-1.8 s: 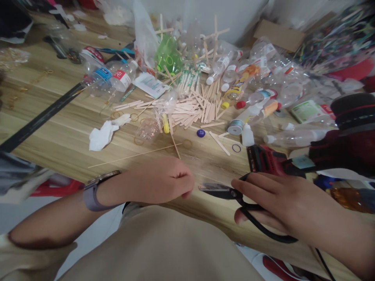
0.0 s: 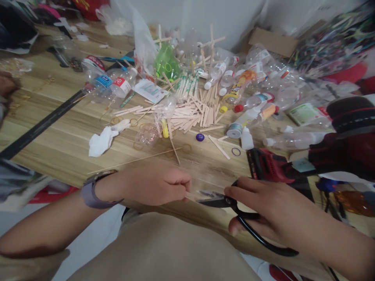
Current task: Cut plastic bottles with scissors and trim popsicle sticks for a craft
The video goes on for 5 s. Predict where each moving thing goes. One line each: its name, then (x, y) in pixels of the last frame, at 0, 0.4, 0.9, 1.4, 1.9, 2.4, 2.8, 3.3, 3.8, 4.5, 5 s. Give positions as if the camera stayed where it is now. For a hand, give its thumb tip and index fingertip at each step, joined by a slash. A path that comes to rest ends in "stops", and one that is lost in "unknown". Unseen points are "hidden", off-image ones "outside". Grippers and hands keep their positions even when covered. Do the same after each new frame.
black scissors: (234, 205) (232, 208) (241, 202) (233, 212) (234, 213) (234, 212) (231, 215) (235, 206) (232, 214) (232, 212) (234, 216)
wooden popsicle stick: (196, 198) (194, 199) (202, 202) (199, 202) (205, 209) (201, 208) (196, 203) (198, 201) (195, 201) stops
left hand: (185, 192)/(179, 201) (186, 192)/(179, 202) (187, 193)/(179, 201) (187, 197)/(179, 204) (186, 199)/(179, 206) (182, 196)/(176, 204) (181, 193)/(177, 203) (183, 192)/(177, 202) (182, 193)/(176, 203) (184, 194)/(177, 204) (181, 196)/(178, 204)
right hand: (228, 224)/(227, 201) (224, 223)/(225, 206) (229, 208)/(228, 200) (222, 233)/(227, 208) (223, 222)/(230, 217) (223, 238)/(229, 210) (218, 232)/(227, 220) (223, 230)/(229, 204) (220, 233)/(229, 215) (217, 234)/(228, 211) (219, 229)/(234, 225)

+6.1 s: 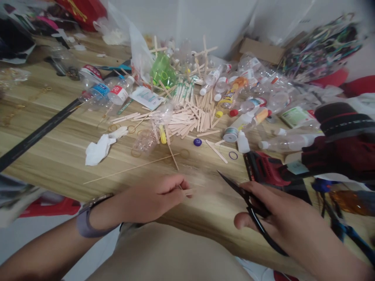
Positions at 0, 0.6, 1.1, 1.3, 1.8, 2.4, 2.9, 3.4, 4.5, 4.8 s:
black scissors: (247, 200) (209, 191) (202, 190) (201, 190) (201, 190) (199, 193) (211, 191) (209, 191) (214, 173) (221, 172)
wooden popsicle stick: (195, 191) (192, 158) (192, 156) (191, 155) (192, 155) (192, 156) (188, 153) (186, 152) (204, 171) (212, 168)
left hand: (188, 191)/(186, 202) (188, 167)/(189, 174) (186, 170)/(186, 169) (186, 169)/(186, 169) (187, 169)/(188, 168) (188, 169)/(189, 169) (185, 167)/(188, 165) (183, 162)/(183, 176) (198, 181)/(194, 195) (182, 168)/(181, 176)
right hand: (231, 212)/(236, 196) (205, 188)/(210, 186) (196, 188)/(197, 187) (195, 188)/(196, 189) (198, 184)/(198, 188) (192, 188)/(191, 195) (202, 179)/(196, 184) (198, 191)/(203, 183) (211, 178)/(207, 173) unknown

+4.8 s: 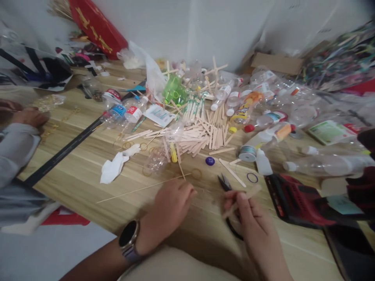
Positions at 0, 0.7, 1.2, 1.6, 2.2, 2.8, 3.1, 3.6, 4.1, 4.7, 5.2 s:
wooden popsicle stick: (227, 197) (245, 190) (245, 190) (245, 190) (239, 187) (235, 205) (226, 209) (230, 215) (228, 216) (213, 221) (211, 221)
wooden popsicle stick: (181, 169) (207, 194) (209, 187) (208, 189) (199, 195) (191, 201) stops
thin bamboo skewer: (141, 190) (209, 195) (155, 202) (150, 210) (144, 226) (149, 229) (148, 231) (149, 231) (150, 231) (149, 234) (143, 241)
left hand: (193, 193)/(192, 201) (191, 195)/(198, 201) (200, 200)/(205, 206) (203, 198)/(205, 206) (197, 208)/(191, 224) (204, 215)/(209, 220) (204, 219)/(211, 221) (202, 221)/(212, 223) (205, 224)/(215, 227) (207, 224)/(206, 238) (211, 224)/(206, 240)

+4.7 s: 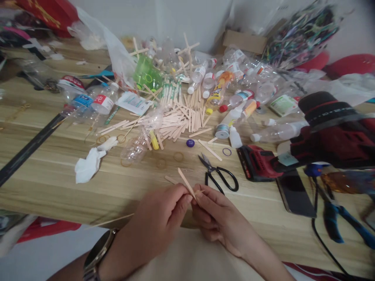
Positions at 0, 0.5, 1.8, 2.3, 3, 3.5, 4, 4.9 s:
wooden popsicle stick: (191, 191) (189, 192) (182, 190) (180, 188) (181, 189) (184, 184) (168, 185) (181, 188)
thin bamboo skewer: (129, 215) (121, 222) hidden hidden hidden hidden hidden hidden
small white glue bottle: (235, 137) (235, 137) (235, 137) (231, 149) (221, 176) (229, 177) (254, 171) (226, 182)
left hand: (187, 196)/(188, 207) (190, 194)/(188, 208) (173, 193)/(177, 203) (178, 188)/(176, 199) (176, 186)/(176, 199) (183, 180)/(182, 192) (166, 181)/(161, 199) (179, 184)/(178, 196)
right hand: (193, 191)/(197, 205) (193, 190)/(195, 202) (208, 172)/(201, 167) (235, 134)/(239, 133) (225, 180)/(221, 173) (232, 181)/(229, 169) (279, 173)/(257, 160) (218, 188)/(219, 169)

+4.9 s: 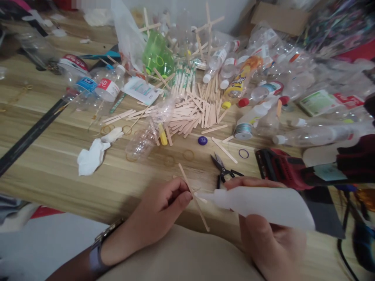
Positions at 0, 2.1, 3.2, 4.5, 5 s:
wooden popsicle stick: (194, 197) (201, 207) (201, 209) (205, 212) (206, 215)
thin bamboo skewer: hidden hidden (123, 235) (125, 228) (126, 226)
small white glue bottle: (264, 206) (294, 261) (300, 268) (311, 269) (313, 269)
left hand: (192, 191)/(189, 204) (197, 204)/(192, 220) (197, 212)/(194, 226) (199, 220)/(200, 228) (199, 223)/(202, 233)
right hand: (250, 212)/(249, 183) (245, 263)/(266, 227) (244, 271)/(261, 232) (256, 268)/(288, 243) unknown

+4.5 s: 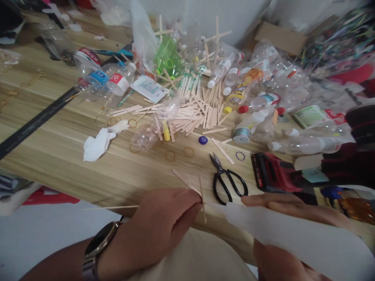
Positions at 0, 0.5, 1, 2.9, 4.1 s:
wooden popsicle stick: (203, 200) (204, 202) (205, 203) (208, 213) (196, 236)
thin bamboo skewer: (129, 207) (130, 206) (130, 205) (134, 206) (96, 254)
small white glue bottle: (290, 237) (292, 239) (294, 240) (310, 229) hidden
left hand: (197, 205)/(197, 215) (198, 207)/(198, 219) (199, 209)/(201, 219) (201, 221)/(204, 226) (190, 235)/(189, 249)

